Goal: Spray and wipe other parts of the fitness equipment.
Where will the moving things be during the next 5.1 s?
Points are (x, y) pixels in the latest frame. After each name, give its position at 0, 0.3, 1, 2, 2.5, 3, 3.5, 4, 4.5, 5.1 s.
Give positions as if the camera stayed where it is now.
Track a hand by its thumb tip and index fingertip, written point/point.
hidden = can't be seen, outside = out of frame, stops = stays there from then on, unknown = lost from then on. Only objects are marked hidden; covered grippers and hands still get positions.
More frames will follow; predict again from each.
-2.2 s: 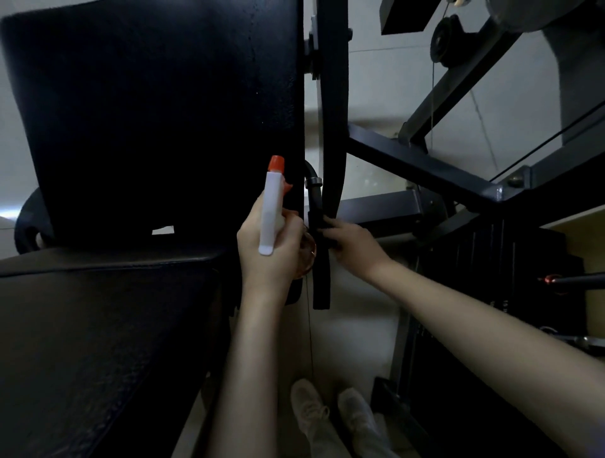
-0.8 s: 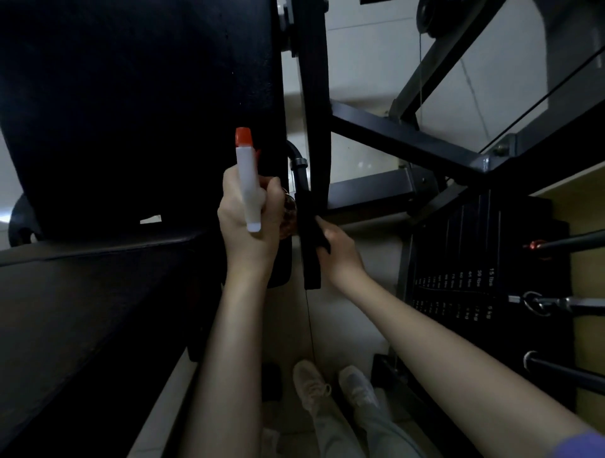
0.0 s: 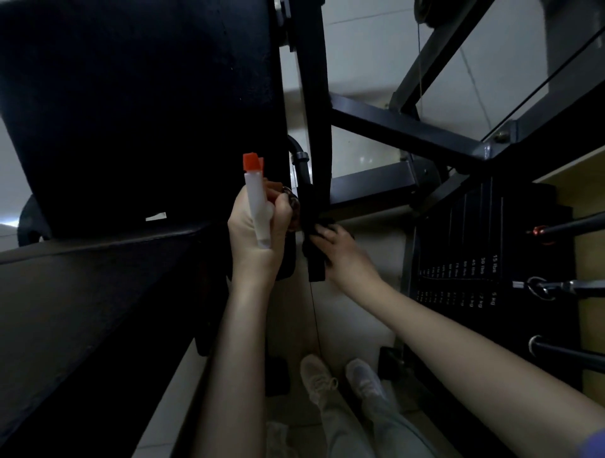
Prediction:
pink spray bottle with white and red nozzle: (265, 204) (264, 204) (264, 204) (265, 204) (266, 203) (266, 206) (267, 204) (267, 204) (279, 202) (311, 176)
black cleaning cloth: (317, 240) (322, 253) (326, 277) (315, 283) (346, 245) (319, 215) (319, 256) (324, 286) (351, 254) (384, 215)
left hand: (285, 194)/(283, 199) (283, 193)/(280, 197) (283, 197)/(282, 200) (280, 193)/(278, 196) (281, 193)/(279, 192) (282, 194)/(280, 196) (283, 195)/(283, 195) (282, 195)/(280, 194) (292, 190)/(287, 205) (318, 199)/(304, 180)
right hand: (328, 269)/(313, 245) (327, 276)/(313, 263) (331, 295)/(318, 290) (325, 271)/(309, 275) (349, 235)/(353, 228) (321, 223)/(317, 194) (321, 270)/(314, 248) (334, 276)/(320, 281) (357, 240)/(352, 247) (395, 187)/(389, 194)

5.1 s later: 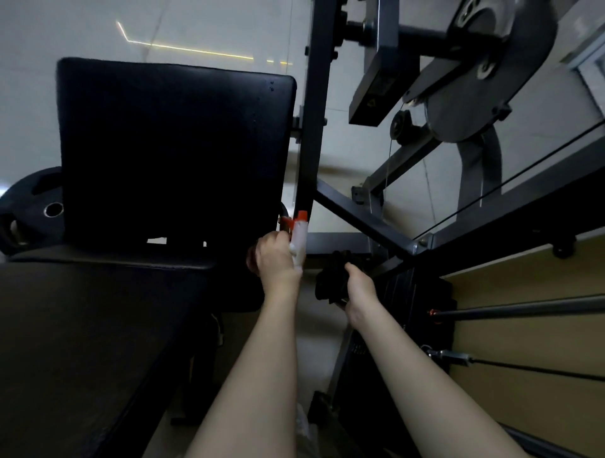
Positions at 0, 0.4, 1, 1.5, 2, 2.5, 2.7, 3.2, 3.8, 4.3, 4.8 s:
pink spray bottle with white and red nozzle: (291, 244) (285, 220) (225, 181) (233, 161) (244, 149) (221, 181) (216, 187) (207, 129) (203, 124) (204, 123) (199, 122)
black cleaning cloth: (335, 281) (337, 258) (324, 202) (302, 166) (312, 167) (312, 187) (306, 191) (284, 144) (288, 128) (284, 86) (274, 83)
left hand: (292, 261)/(286, 245) (300, 204)/(289, 219) (239, 168)/(254, 148) (255, 134)/(262, 113) (266, 120)/(273, 107) (258, 165)/(270, 164) (251, 173)/(265, 175) (221, 91)/(222, 94) (210, 96)/(214, 91) (207, 102)/(213, 89) (198, 105)/(205, 92)
right hand: (345, 265)/(341, 267) (345, 241)/(343, 243) (324, 192)/(317, 194) (308, 153)/(299, 156) (319, 155)/(312, 156) (319, 176)/(312, 177) (311, 178)/(304, 180) (281, 154)/(290, 133) (277, 154)/(278, 126) (277, 94)/(279, 71) (263, 89)/(270, 67)

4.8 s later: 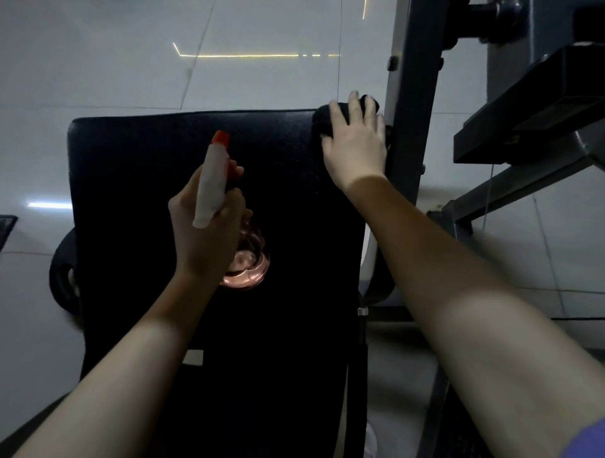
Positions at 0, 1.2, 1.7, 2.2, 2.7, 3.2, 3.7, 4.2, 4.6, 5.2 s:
pink spray bottle with white and red nozzle: (234, 219) (232, 218) (233, 219) (235, 219) (238, 221) (226, 276) (224, 275) (227, 274) (232, 272) (240, 276)
black cleaning cloth: (342, 119) (327, 224) (324, 240) (342, 257) (345, 256) (346, 256) (338, 292) (338, 336) (337, 368) (336, 368)
left hand: (232, 191)/(241, 170) (233, 188)/(238, 164) (231, 190)/(240, 166) (233, 190)/(241, 166) (239, 196)/(246, 170) (228, 244)/(240, 215) (224, 247)/(229, 218) (226, 247)/(238, 230) (233, 248)/(240, 227) (241, 255)/(243, 232)
right hand: (327, 131)/(336, 95) (306, 241)/(307, 206) (294, 251)/(294, 218) (316, 268)/(328, 238) (328, 262)/(354, 235) (333, 264)/(346, 230) (317, 307)/(311, 276) (318, 357)/(323, 318) (315, 389)/(326, 351) (312, 380)/(324, 343)

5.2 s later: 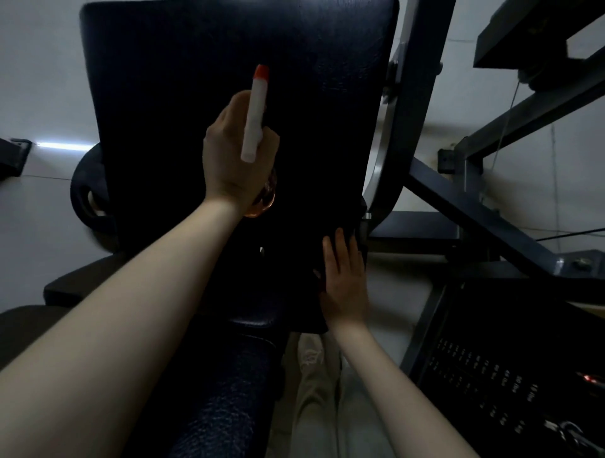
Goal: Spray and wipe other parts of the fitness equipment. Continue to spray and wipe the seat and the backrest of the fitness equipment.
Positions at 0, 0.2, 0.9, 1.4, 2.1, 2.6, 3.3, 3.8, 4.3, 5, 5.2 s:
pink spray bottle with white and red nozzle: (257, 151) (263, 155) (191, 215) outside hidden hidden hidden hidden hidden outside outside
black cleaning cloth: (338, 255) (334, 289) (324, 306) (282, 337) outside outside hidden hidden outside outside outside
left hand: (258, 127)/(260, 109) (270, 128)/(268, 102) (221, 180)/(223, 169) (17, 201)/(54, 119) unknown
right hand: (316, 264)/(329, 235) (325, 306)/(318, 275) (330, 264)/(311, 271) (274, 273)/(259, 270) outside/(107, 450) unknown

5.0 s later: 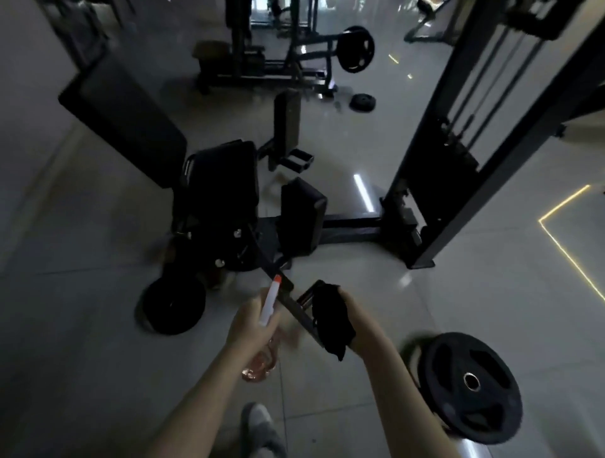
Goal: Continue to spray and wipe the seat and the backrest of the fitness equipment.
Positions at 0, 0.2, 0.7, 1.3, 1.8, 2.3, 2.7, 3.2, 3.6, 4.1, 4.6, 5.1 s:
pink spray bottle with white and red nozzle: (263, 335) (231, 302) (221, 257) (228, 256) (222, 260) (211, 261) (199, 259) (193, 261) (191, 266) (190, 265) (192, 266) (199, 269)
black cleaning cloth: (332, 318) (293, 275) (262, 229) (257, 235) (260, 241) (250, 236) (244, 234) (216, 236) (195, 234) (201, 234) (209, 234) (221, 232)
left hand: (277, 307)/(280, 278) (245, 283)/(246, 274) (229, 241)/(225, 233) (234, 248)/(237, 242) (225, 244)/(228, 237) (211, 242)/(212, 244) (197, 240)/(199, 238) (195, 247)/(193, 246) (194, 254)/(192, 252) (192, 254)/(190, 250) (195, 254)/(194, 253) (202, 258)/(202, 251)
right hand: (332, 291)/(330, 303) (294, 254)/(292, 265) (263, 214)/(263, 222) (259, 228)/(258, 231) (260, 233)/(261, 236) (251, 229)/(251, 231) (243, 226)/(244, 230) (213, 240)/(212, 230) (193, 240)/(189, 229) (200, 234)/(202, 231) (206, 234)/(212, 233) (217, 235)/(224, 233)

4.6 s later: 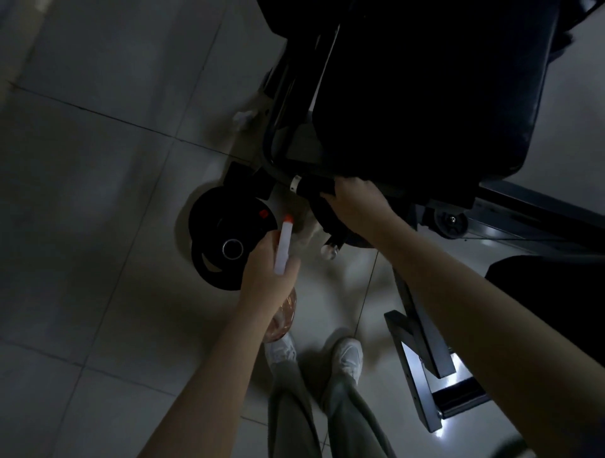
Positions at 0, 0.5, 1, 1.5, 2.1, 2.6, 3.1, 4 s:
pink spray bottle with white and red nozzle: (282, 283) (295, 296) (300, 303) (314, 299) (324, 298) (309, 301) (297, 290) (280, 294)
black cleaning cloth: (331, 194) (361, 203) (381, 226) (403, 235) (398, 242) (400, 221) (373, 220) (349, 205)
left hand: (295, 253)/(293, 250) (306, 267)/(310, 247) (315, 277)/(321, 270) (329, 273)/(334, 266) (342, 276)/(344, 262) (324, 278)/(327, 258) (313, 272)/(319, 256) (292, 275)/(300, 247)
right hand: (325, 194)/(337, 189) (352, 211)/(365, 204) (376, 234)/(392, 212) (390, 238)/(405, 221) (414, 226)/(401, 228) (400, 204)/(413, 213) (365, 235)/(380, 200) (330, 209)/(349, 186)

